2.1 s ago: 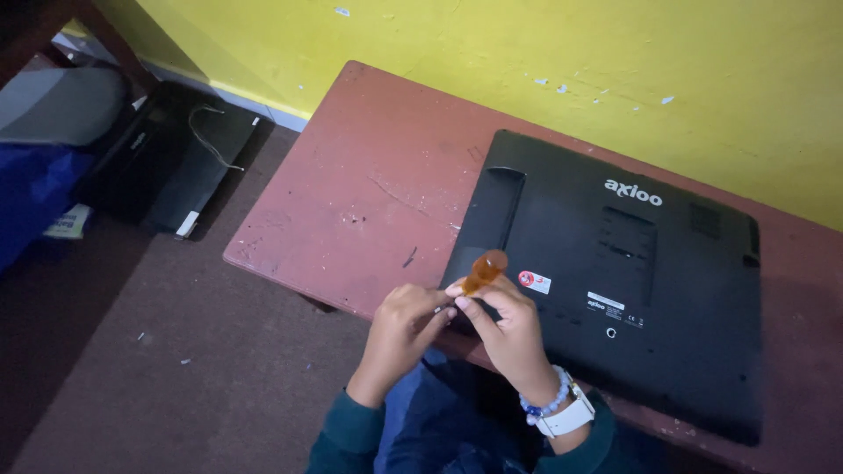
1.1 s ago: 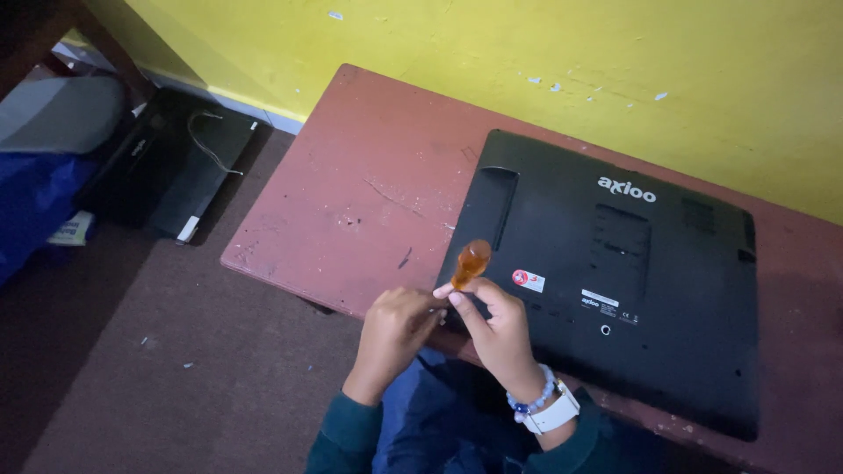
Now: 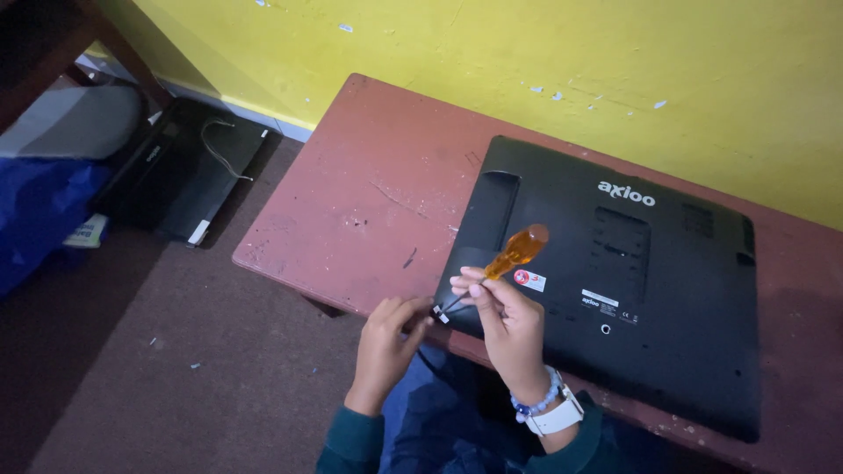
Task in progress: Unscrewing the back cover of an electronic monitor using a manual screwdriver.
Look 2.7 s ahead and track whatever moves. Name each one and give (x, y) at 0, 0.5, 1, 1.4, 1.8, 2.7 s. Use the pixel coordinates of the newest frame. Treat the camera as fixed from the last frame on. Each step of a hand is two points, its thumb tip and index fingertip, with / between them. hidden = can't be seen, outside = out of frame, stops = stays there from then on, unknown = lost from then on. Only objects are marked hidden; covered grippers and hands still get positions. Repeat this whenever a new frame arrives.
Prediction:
orange-handled screwdriver: (495, 271) (544, 254) (763, 339) (794, 391) (806, 394) (807, 392)
left hand: (430, 319)/(433, 303) (398, 275)/(402, 275) (357, 216)/(360, 210) (335, 215)/(334, 216) (350, 224)/(348, 220) (350, 220)/(353, 219)
right hand: (476, 287)/(462, 271) (515, 265)/(504, 254) (736, 346)/(728, 325) (787, 389)/(783, 376) (782, 389)/(779, 377) (779, 384)/(774, 375)

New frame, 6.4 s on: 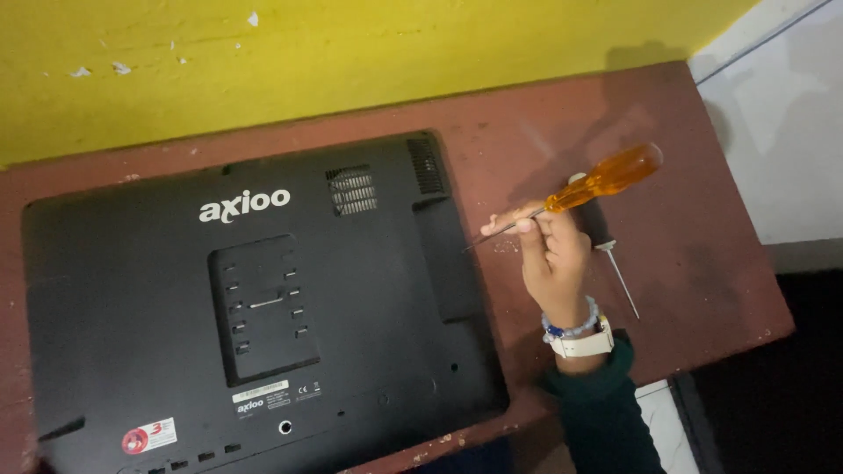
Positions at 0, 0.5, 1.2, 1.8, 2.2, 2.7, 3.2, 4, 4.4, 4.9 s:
orange-handled screwdriver: (553, 204) (553, 205) (538, 207) (539, 201) (525, 211) (521, 215) (527, 198) (517, 223) (517, 217) (521, 216)
right hand: (524, 217)/(514, 218) (525, 216)/(512, 215) (511, 226)/(495, 235) (504, 229)/(498, 225) (495, 234)/(484, 235) (493, 232)/(476, 236) (499, 228)/(482, 224) (497, 232)/(480, 236) (490, 240)/(495, 218) (492, 239)/(501, 212)

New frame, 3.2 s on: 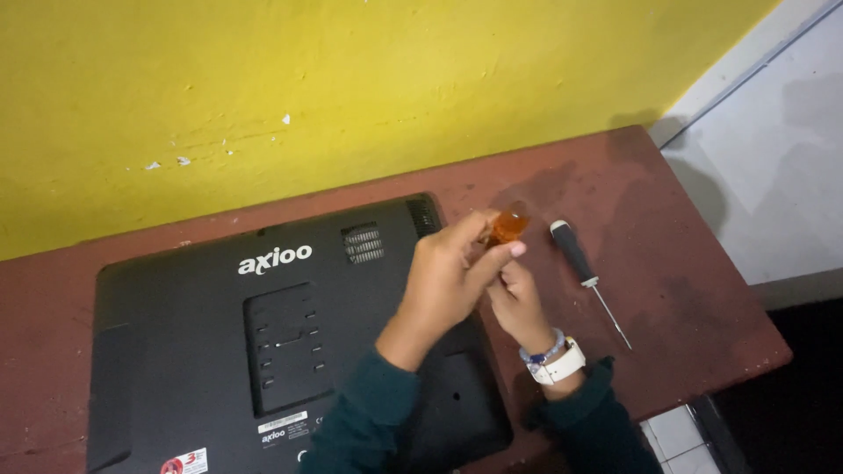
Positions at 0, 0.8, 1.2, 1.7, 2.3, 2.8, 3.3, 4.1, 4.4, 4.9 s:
orange-handled screwdriver: (503, 236) (495, 256) (497, 253) (502, 252) (502, 249) (497, 247) (511, 235) (578, 209) (571, 205) (563, 247)
left hand: (519, 256)/(509, 226) (486, 276)/(500, 254) (493, 278)/(469, 267) (493, 275)/(479, 269) (494, 273)/(475, 265) (480, 273)/(478, 266) (442, 275)/(448, 262) (428, 267)/(428, 271) (80, 418)/(78, 412) outside
right hand: (488, 266)/(474, 264) (484, 268)/(471, 273) (481, 278)/(484, 258) (483, 277)/(489, 253) (482, 273)/(485, 256) (476, 269)/(479, 266) (486, 259)/(479, 258) (533, 244)/(528, 242) (529, 233)/(530, 236) (522, 270)/(525, 268)

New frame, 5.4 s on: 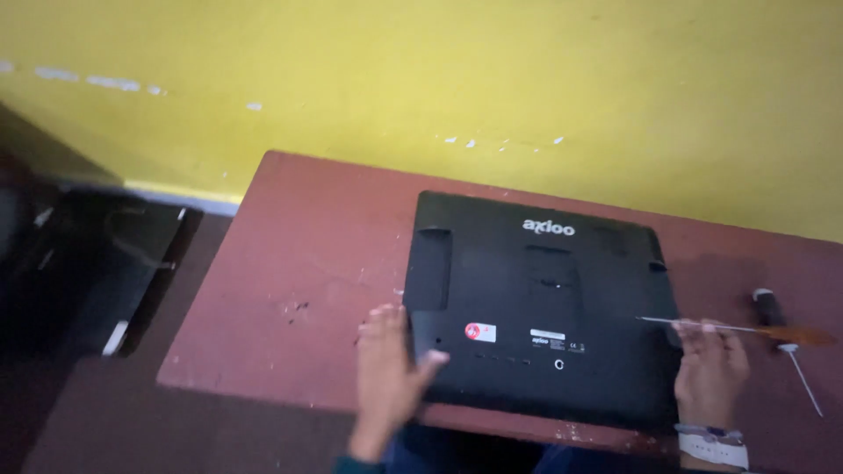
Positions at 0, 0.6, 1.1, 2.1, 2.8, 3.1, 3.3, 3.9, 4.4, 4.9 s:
orange-handled screwdriver: (744, 329) (605, 298) (482, 302) (482, 307) (477, 303) (475, 301) (476, 316) (464, 310) (463, 313) (458, 319)
black Axioo monitor: (544, 303) (588, 354) (595, 356) stops
left hand: (424, 342)/(390, 305) (486, 464)/(452, 418) (450, 440)/(426, 389) (512, 328)/(525, 279) (544, 363)/(558, 324) (518, 315)/(506, 299) (518, 324)/(514, 303) (514, 317)/(495, 295) (528, 346)/(467, 266) (463, 343)/(457, 337)
right hand: (706, 324)/(712, 327) (565, 330)/(564, 326) (467, 335)/(463, 340) (454, 343)/(454, 344) (453, 345)/(456, 349) (453, 345)/(456, 352) (455, 345)/(459, 354) (449, 343)/(454, 339) (451, 346)/(452, 336) (460, 345)/(454, 339)

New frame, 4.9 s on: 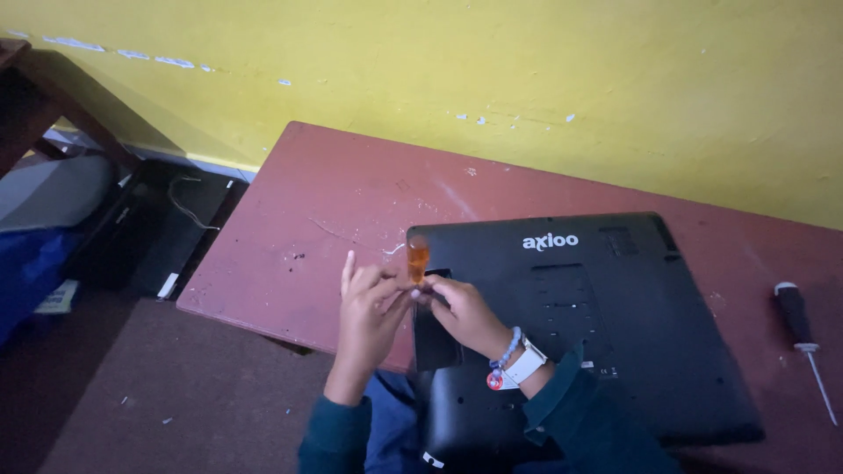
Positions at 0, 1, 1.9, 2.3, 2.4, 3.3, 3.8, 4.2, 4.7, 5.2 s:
orange-handled screwdriver: (418, 273) (420, 275) (417, 270) (424, 267) (429, 261) (472, 233) (467, 239) (460, 242) (474, 238) (486, 224)
left hand: (419, 294)/(414, 288) (424, 295)/(415, 282) (420, 293)/(415, 286) (415, 300)/(403, 286) (398, 311)/(390, 301) (300, 278)/(295, 278) (269, 272)/(267, 270) (287, 276)/(279, 274) (285, 268)/(277, 261) (304, 263)/(284, 262)
right hand: (418, 297)/(414, 291) (414, 300)/(417, 292) (417, 301)/(414, 295) (414, 300)/(415, 295) (414, 298)/(415, 294) (441, 268)/(436, 265) (441, 269)/(436, 267) (440, 270)/(435, 267) (449, 260)/(443, 259) (459, 253)/(455, 251)

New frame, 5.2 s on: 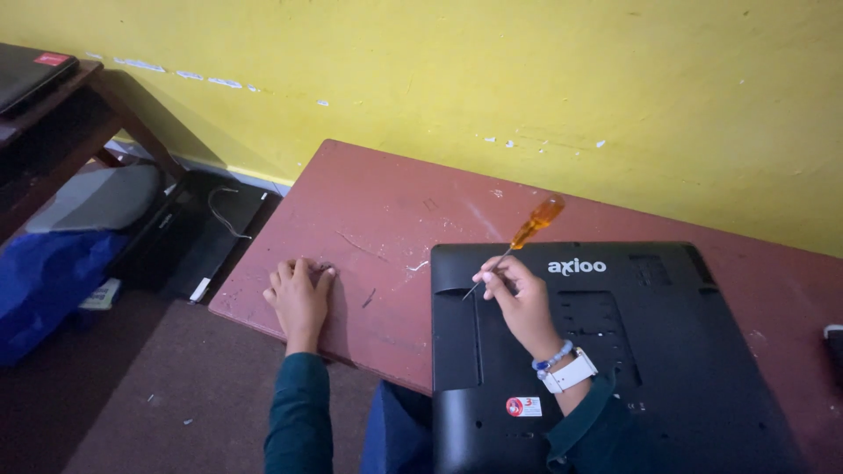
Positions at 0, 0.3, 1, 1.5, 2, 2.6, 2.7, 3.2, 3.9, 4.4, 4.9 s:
orange-handled screwdriver: (514, 245) (518, 215) (747, 414) (676, 350) (675, 312) (678, 313) (678, 312) (805, 385) (773, 397) (773, 397) hidden
black Axioo monitor: (595, 358) (595, 358) (598, 363) (581, 358) (558, 349) (549, 318) (549, 316) (558, 312) (564, 323) (543, 311) (539, 304)
left hand: (332, 274)/(314, 272) (326, 268)/(306, 265) (444, 267)/(432, 247) (459, 273)/(439, 255) (432, 321)/(409, 292) (431, 321)/(413, 297) (432, 320)/(413, 297) (425, 322)/(411, 297) (427, 323)/(396, 287) (378, 413)/(387, 373) (423, 413)/(426, 429)
right hand: (486, 273)/(481, 270) (519, 259)/(515, 255) (724, 465)/(710, 457) (681, 393)/(656, 386) (683, 349)/(666, 353) (681, 346)/(667, 354) (680, 345)/(667, 353) (766, 416)/(756, 419) (634, 452)/(683, 419) (648, 338)/(664, 308) (744, 348)/(765, 339)

